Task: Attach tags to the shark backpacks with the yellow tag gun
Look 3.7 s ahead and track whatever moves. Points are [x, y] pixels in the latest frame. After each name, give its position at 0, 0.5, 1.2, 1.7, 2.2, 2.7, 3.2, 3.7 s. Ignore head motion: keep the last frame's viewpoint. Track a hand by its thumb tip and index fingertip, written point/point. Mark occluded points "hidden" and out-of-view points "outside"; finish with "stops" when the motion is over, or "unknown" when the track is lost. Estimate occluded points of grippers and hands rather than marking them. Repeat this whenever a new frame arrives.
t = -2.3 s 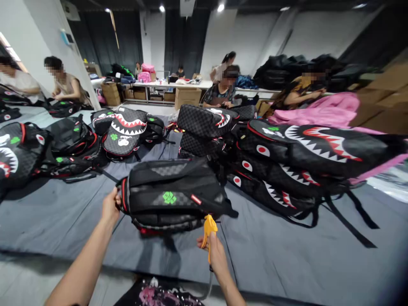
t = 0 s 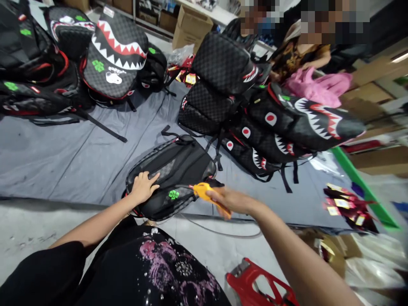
yellow tag gun: [207, 194] [233, 196] [237, 203] [208, 237] [181, 230] [182, 226] [184, 218] [177, 213]
black checkered shark backpack: [171, 177] [166, 180] [179, 177] [176, 178] [174, 182] [175, 178] [174, 175] [165, 154]
left hand: [158, 183]/[159, 173] [170, 202]/[176, 188] [183, 201]/[181, 187] [176, 185]/[177, 189] [148, 175]/[151, 178] [153, 172]/[162, 180] [152, 167]/[164, 179] [141, 156]/[155, 163]
right hand: [210, 182]/[212, 191] [230, 195]/[230, 205] [236, 206]/[234, 218] [210, 236]/[210, 244] [179, 237]/[180, 237] [178, 228]/[182, 232] [180, 219]/[183, 221] [176, 214]/[176, 216]

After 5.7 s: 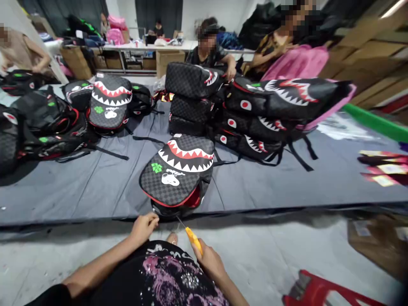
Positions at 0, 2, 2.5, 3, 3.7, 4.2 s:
yellow tag gun: hidden hidden [184, 216] [175, 197] [172, 198] [204, 208]
black checkered shark backpack: [178, 173] [159, 164] [158, 162] [165, 162] [169, 163] [165, 160]
left hand: [160, 217]/[162, 214] [170, 148]/[167, 152] [167, 143]/[164, 148] [170, 143]/[166, 147] stops

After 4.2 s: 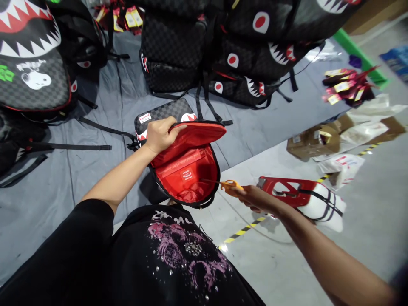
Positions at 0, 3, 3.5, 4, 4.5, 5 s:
yellow tag gun: [231, 186] hidden hidden [166, 193] [155, 161] [143, 148]
black checkered shark backpack: [180, 153] [226, 116] stops
black checkered shark backpack: [29, 59] [20, 60] [141, 161] [134, 189] [121, 178] [123, 176]
left hand: [186, 126]/[174, 129] [60, 107]/[66, 103] [8, 110]/[33, 119] unknown

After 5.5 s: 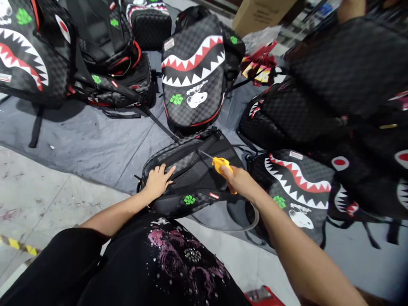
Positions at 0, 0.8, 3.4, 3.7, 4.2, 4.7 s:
yellow tag gun: [223, 168] [223, 186] [243, 254] [202, 249] [199, 227] [202, 231]
black checkered shark backpack: [190, 174] [198, 174] [208, 184] [206, 179] [206, 179] [202, 185]
left hand: [172, 181]/[174, 167] [200, 147]/[201, 145] [188, 187]/[187, 179] [172, 171]/[178, 177] [177, 167]/[188, 183] [180, 173]/[190, 186]
right hand: [225, 163]/[225, 173] [222, 185]/[218, 195] [235, 262]/[232, 271] [200, 253]/[200, 259] [195, 232]/[194, 232] [205, 230]/[199, 230]

